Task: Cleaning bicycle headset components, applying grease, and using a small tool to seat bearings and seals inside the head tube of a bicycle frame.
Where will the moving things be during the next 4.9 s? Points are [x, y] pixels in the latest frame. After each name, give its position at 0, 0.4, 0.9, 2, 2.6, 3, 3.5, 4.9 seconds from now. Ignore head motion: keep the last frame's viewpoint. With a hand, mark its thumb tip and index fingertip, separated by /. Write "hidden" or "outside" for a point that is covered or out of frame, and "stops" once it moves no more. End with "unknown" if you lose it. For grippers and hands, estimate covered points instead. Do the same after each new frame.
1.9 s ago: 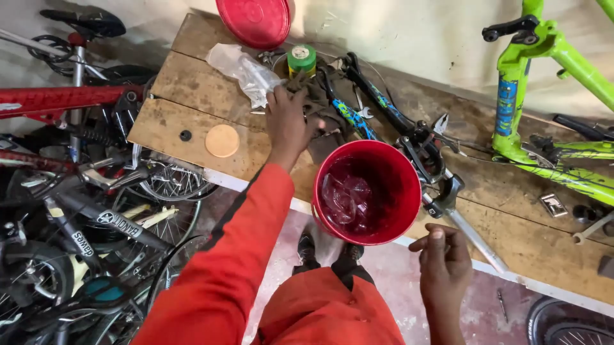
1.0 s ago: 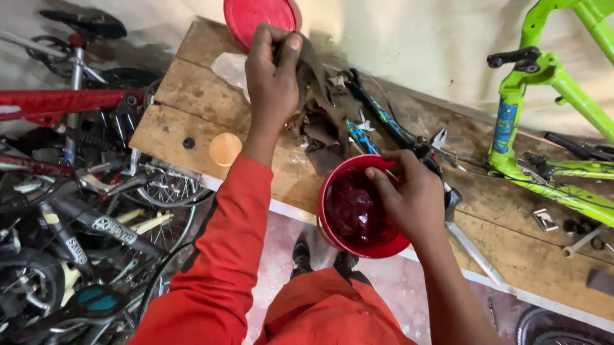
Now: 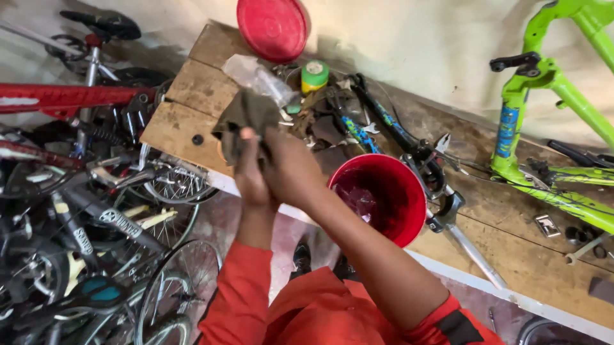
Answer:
red plastic bucket: [378, 201] [378, 201] [378, 208] outside outside outside outside outside
dirty olive-brown rag: [246, 120] [216, 200] [314, 243] outside outside outside outside outside
small black-handled screwdriver: hidden hidden [439, 232] hidden outside outside outside outside
left hand: [250, 130]/[255, 123] [219, 193]/[198, 206] [317, 243]/[317, 206] outside/[608, 333] outside outside outside outside
right hand: [261, 160]/[261, 150] [286, 252]/[300, 267] [424, 220]/[424, 227] outside outside outside outside outside

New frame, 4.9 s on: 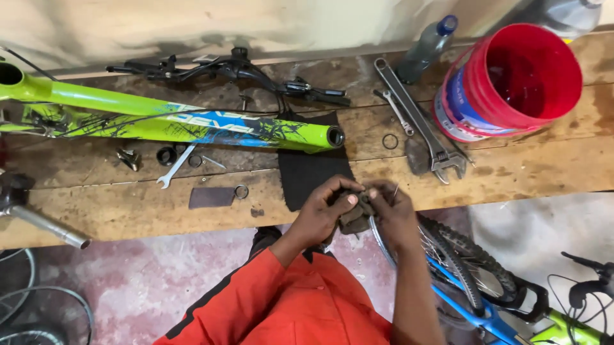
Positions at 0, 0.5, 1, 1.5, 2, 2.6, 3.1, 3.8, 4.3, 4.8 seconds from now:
dirty olive-brown rag: [354, 213] [318, 195] [310, 195] [315, 197] stops
small black-handled screwdriver: [393, 196] [379, 192] [365, 188] [358, 165] [356, 158] stops
left hand: [353, 196]/[360, 185] [312, 187]/[315, 180] [304, 192]/[304, 183] [332, 158]/[327, 120] [324, 176]/[321, 148] [313, 188]/[313, 169] [323, 164]/[323, 141] [318, 163]/[319, 140] stops
right hand: [380, 186]/[374, 191] [333, 184]/[332, 190] [362, 197]/[367, 178] [355, 168]/[356, 152] [350, 160]/[350, 147] stops

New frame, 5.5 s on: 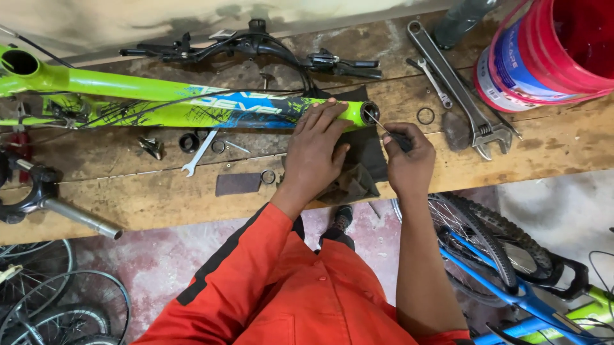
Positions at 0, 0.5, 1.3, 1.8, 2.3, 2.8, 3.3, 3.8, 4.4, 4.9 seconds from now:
left hand: [347, 149]/[349, 125] [347, 149]/[349, 126] [347, 149]/[349, 125] [347, 149]/[349, 125] [347, 148]/[349, 125] [346, 148]/[349, 125] [346, 149]/[350, 125] [346, 147]/[350, 125] [361, 134]/[363, 101] [362, 137]/[367, 101]

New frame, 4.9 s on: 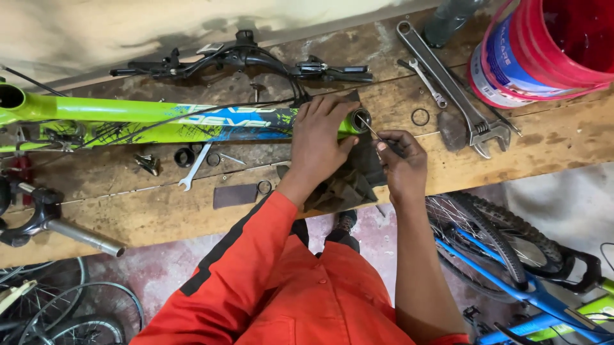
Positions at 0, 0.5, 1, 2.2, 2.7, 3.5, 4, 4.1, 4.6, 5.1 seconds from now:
small black-handled screwdriver: [383, 140] [384, 140] [384, 137] [383, 137] [389, 137] [402, 123] [419, 103] [420, 100] [405, 90] [403, 93]
right hand: [379, 145]/[379, 133] [381, 144]/[379, 132] [379, 142]/[379, 131] [381, 144]/[381, 132] [385, 141]/[384, 129] [402, 129]/[402, 114] [417, 104]/[413, 94] [426, 94]/[413, 92] [415, 81]/[400, 83] [407, 86]/[396, 86]

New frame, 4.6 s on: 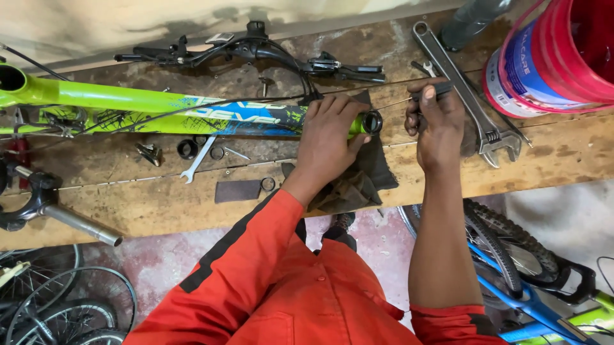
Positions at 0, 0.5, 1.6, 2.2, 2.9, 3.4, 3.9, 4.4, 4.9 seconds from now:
small black-handled screwdriver: [420, 95] [418, 97] [398, 88] [388, 95] [394, 103] [398, 108] [407, 120] [413, 147] [394, 183]
headset bearing ring: [372, 122] [372, 122] [372, 122] [372, 122] [372, 122] [376, 125] [379, 127] [357, 144] [328, 181]
left hand: [366, 139]/[366, 109] [367, 137]/[366, 109] [374, 138]/[372, 109] [376, 138]/[374, 110] [375, 126]/[372, 114] [372, 121]/[369, 117] [376, 122]/[376, 120] [348, 143]/[350, 134] [322, 178]/[326, 174]
right hand: [433, 86]/[415, 87] [424, 90]/[412, 90] [409, 66]/[398, 81] [392, 71]/[386, 85] [404, 81]/[397, 96] [411, 90]/[403, 99] [432, 105]/[416, 112] [427, 150]/[420, 141] [402, 190]/[397, 179]

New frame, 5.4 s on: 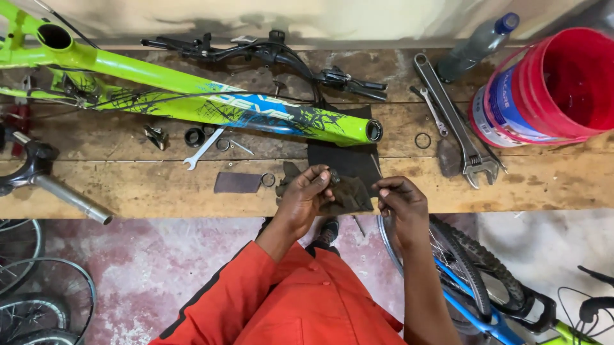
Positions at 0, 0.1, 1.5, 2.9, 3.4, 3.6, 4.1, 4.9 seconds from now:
small black-handled screwdriver: [383, 179] [381, 179] [368, 169] [365, 171] [365, 171] [360, 171] hidden hidden
headset bearing ring: [332, 177] [331, 176] [332, 170] [323, 172] [321, 162] [324, 160] stops
left hand: [326, 175]/[328, 169] [325, 174]/[327, 170] [327, 164]/[328, 165] [324, 174]/[327, 169] [320, 160]/[321, 162] stops
right hand: [382, 192]/[380, 184] [381, 193]/[378, 185] [364, 172]/[360, 170] [364, 183]/[363, 174] [367, 184]/[365, 168] [360, 179]/[358, 166] [334, 168]/[332, 162] [330, 168]/[334, 166]

